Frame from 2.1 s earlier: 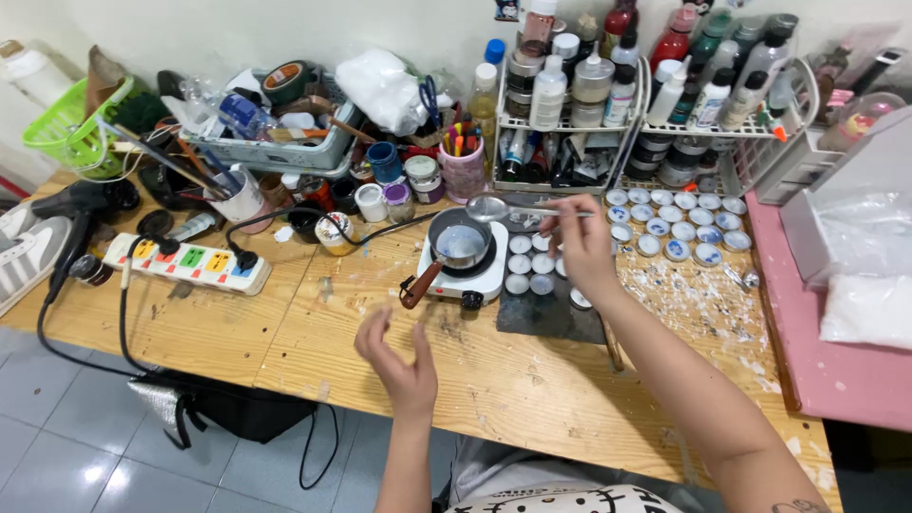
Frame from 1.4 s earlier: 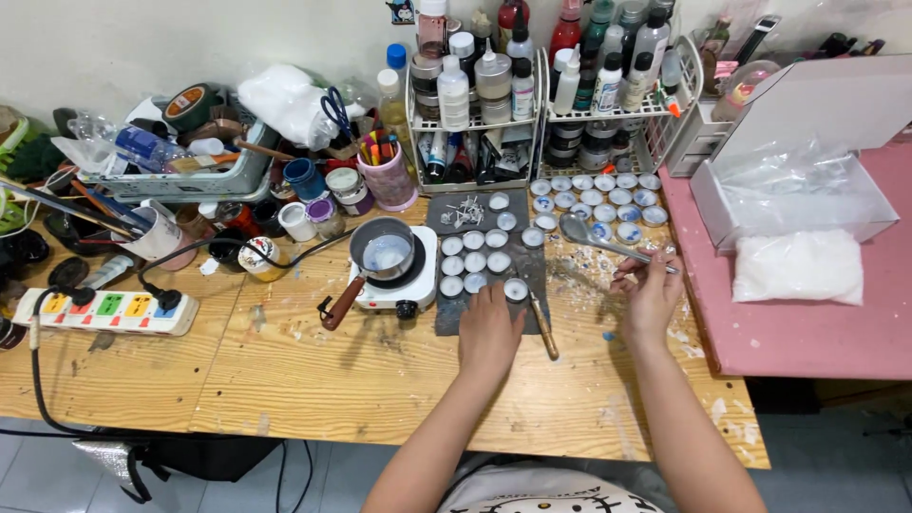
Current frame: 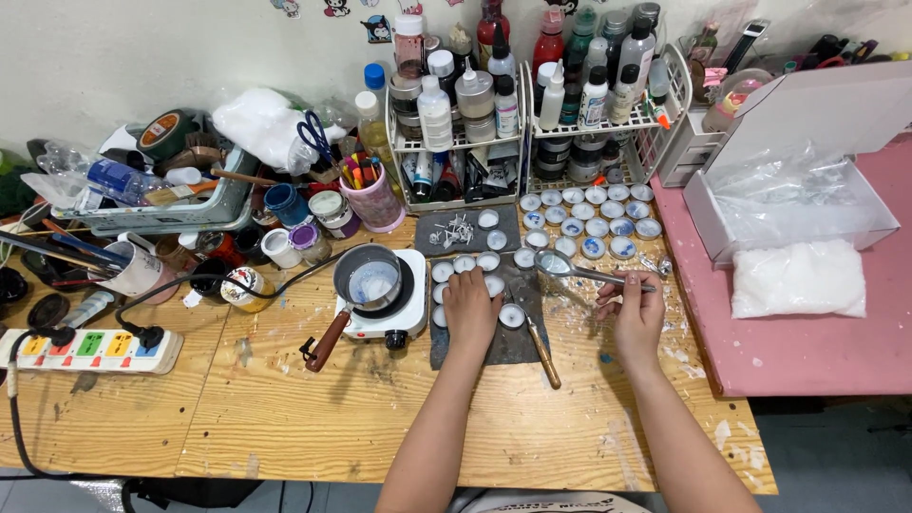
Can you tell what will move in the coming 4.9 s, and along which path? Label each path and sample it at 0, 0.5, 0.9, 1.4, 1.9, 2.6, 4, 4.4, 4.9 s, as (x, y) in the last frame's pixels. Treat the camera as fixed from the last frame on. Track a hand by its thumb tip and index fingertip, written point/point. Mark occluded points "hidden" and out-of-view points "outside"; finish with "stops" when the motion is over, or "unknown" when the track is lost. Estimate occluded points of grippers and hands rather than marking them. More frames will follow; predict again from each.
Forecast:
metal spoon: (591, 274) (549, 286) (537, 295) (536, 290) (538, 282) (580, 267) (595, 272) (579, 276) (556, 280)
small round tealight tin: (493, 285) (493, 285) (493, 285) (493, 285) (493, 285) hidden (516, 292) stops
left hand: (498, 298)/(479, 273) (499, 296)/(482, 270) (498, 296)/(484, 276) (499, 295)/(484, 281) (500, 303)/(487, 281) (498, 276)/(489, 258) (524, 313)/(507, 285) (523, 313)/(501, 288) (510, 308)/(501, 270)
right hand: (631, 276)/(618, 278) (568, 302)/(558, 287) (572, 314)/(540, 296) (571, 309)/(542, 290) (558, 293)/(555, 290) (610, 280)/(597, 276) (650, 263)/(627, 273) (644, 280)/(611, 282) (609, 317)/(589, 308)

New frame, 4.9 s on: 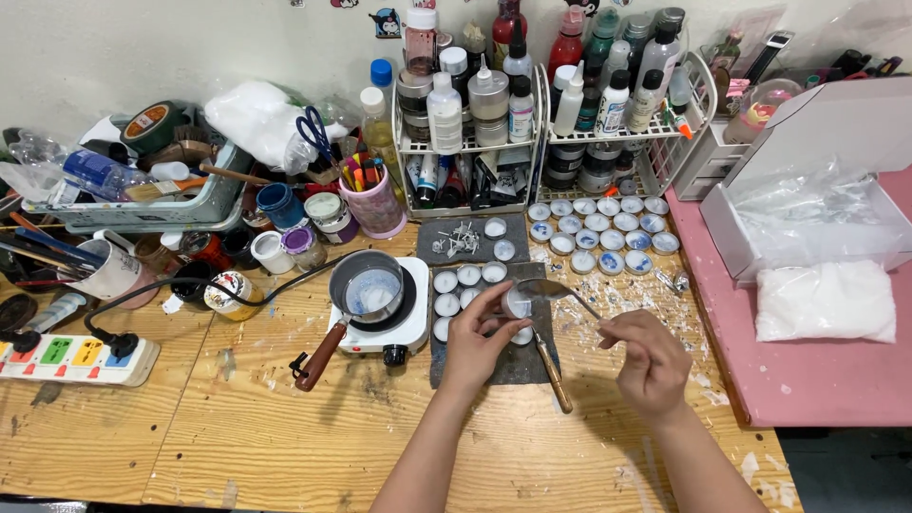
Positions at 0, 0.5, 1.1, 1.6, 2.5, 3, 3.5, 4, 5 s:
metal spoon: (573, 296) (554, 303) (545, 314) (579, 299) (604, 303) (561, 308) (541, 309) (535, 308) (585, 299)
small round tealight tin: (517, 302) (504, 292) (505, 302) (505, 297) (513, 325) (513, 308) (502, 300) (503, 301) (515, 303)
left hand: (520, 323)/(511, 283) (497, 299)/(495, 274) (484, 299)/(500, 282) (500, 324)/(504, 295) (528, 338)/(509, 305) (527, 319)/(509, 286) (486, 296)/(494, 279) (488, 298)/(496, 279) (496, 298)/(508, 280)
right hand: (629, 338)/(607, 327) (585, 346)/(576, 331) (562, 355)/(560, 338) (601, 323)/(590, 323) (652, 302)/(635, 303) (594, 332)/(582, 318) (564, 349)/(551, 322) (553, 359)/(543, 333) (620, 315)/(597, 309)

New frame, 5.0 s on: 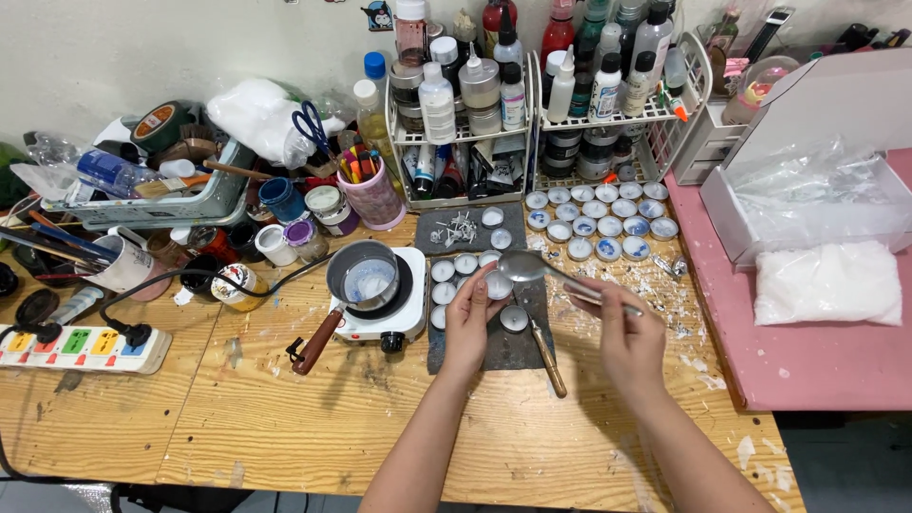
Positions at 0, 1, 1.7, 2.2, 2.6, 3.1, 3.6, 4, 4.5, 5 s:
metal spoon: (564, 279) (609, 317) (576, 348) (587, 315) (595, 296) (602, 313) (608, 303) (594, 312) (592, 310) (597, 319)
left hand: (480, 281)/(494, 264) (495, 292)/(529, 290) (500, 295)/(528, 295) (500, 299)/(526, 301) (504, 301)/(528, 306) (511, 305)/(520, 284) (522, 336)/(533, 292) (537, 331)/(520, 300) (537, 333)/(524, 314) (502, 294)/(528, 303)
right hand: (599, 293)/(577, 289) (555, 308)/(549, 311) (534, 317)/(532, 314) (535, 309)/(531, 311) (544, 303)/(542, 311) (547, 308)/(542, 313) (556, 306)/(553, 312) (549, 308)/(543, 322) stops

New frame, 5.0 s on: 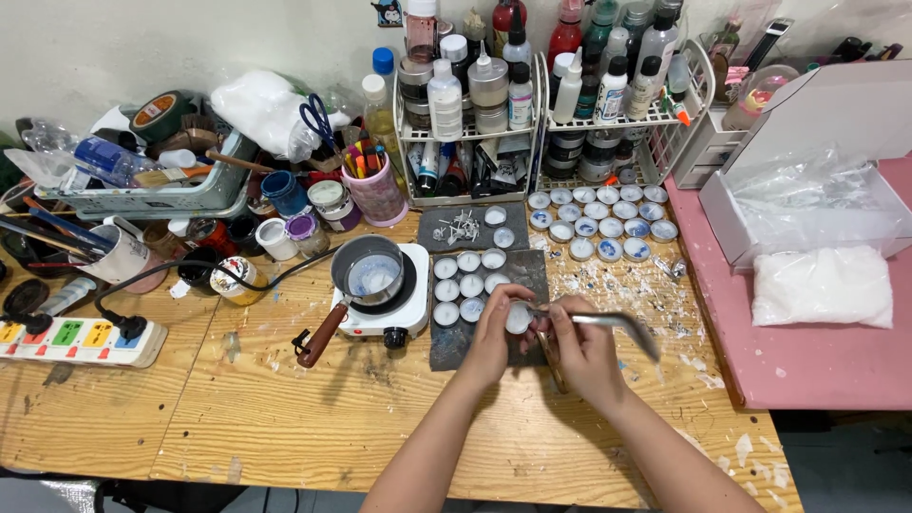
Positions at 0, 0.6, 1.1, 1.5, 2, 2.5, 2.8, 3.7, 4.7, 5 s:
left hand: (506, 294)/(531, 303) (507, 299)/(531, 320) (515, 303)/(533, 321) (505, 297)/(529, 315) (513, 306)/(533, 323) stops

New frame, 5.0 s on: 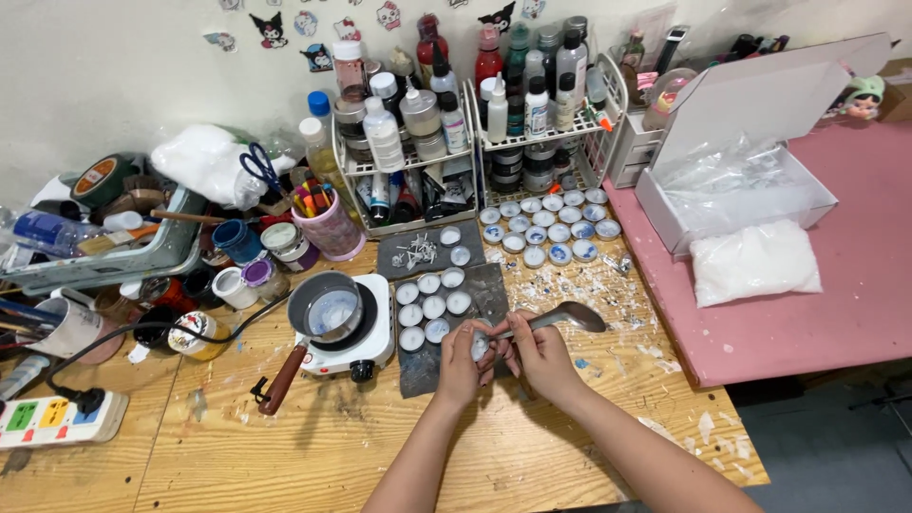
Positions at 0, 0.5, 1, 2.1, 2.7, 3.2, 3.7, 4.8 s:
metal spoon: (544, 319) (551, 314) (554, 318) (545, 343) (553, 318) (552, 316) (551, 315) (548, 341)
right hand: (514, 320)/(496, 337) (520, 314)/(495, 334) (522, 316)/(502, 334) (510, 338)/(508, 338) (518, 321)/(516, 331) (522, 317)/(517, 328) (523, 315)/(518, 325) (510, 337)/(504, 339)

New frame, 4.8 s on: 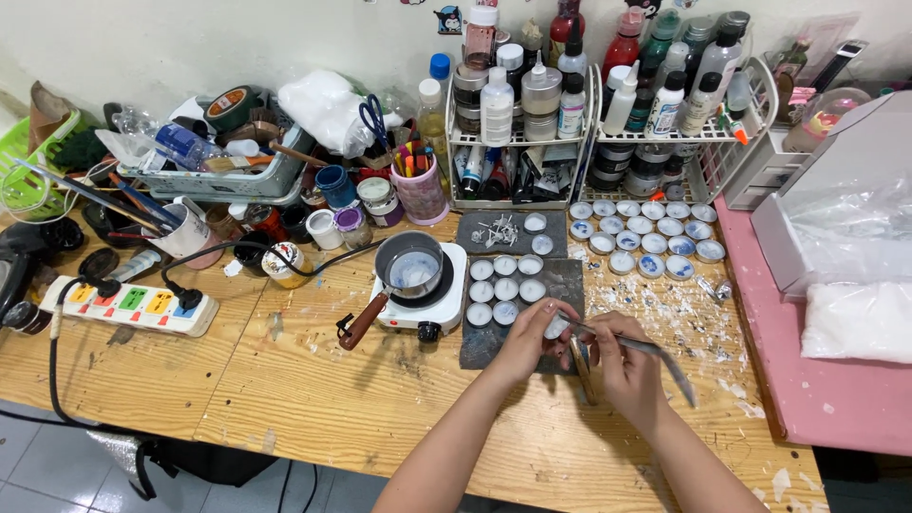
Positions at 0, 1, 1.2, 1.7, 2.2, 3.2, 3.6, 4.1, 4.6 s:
metal spoon: (638, 345) (634, 316) (637, 317) (641, 323) (638, 325) (646, 344) (633, 344) (630, 327) (632, 331)
small round tealight tin: (556, 325) (556, 344) (558, 343) (555, 338) (553, 335) (546, 326) stops

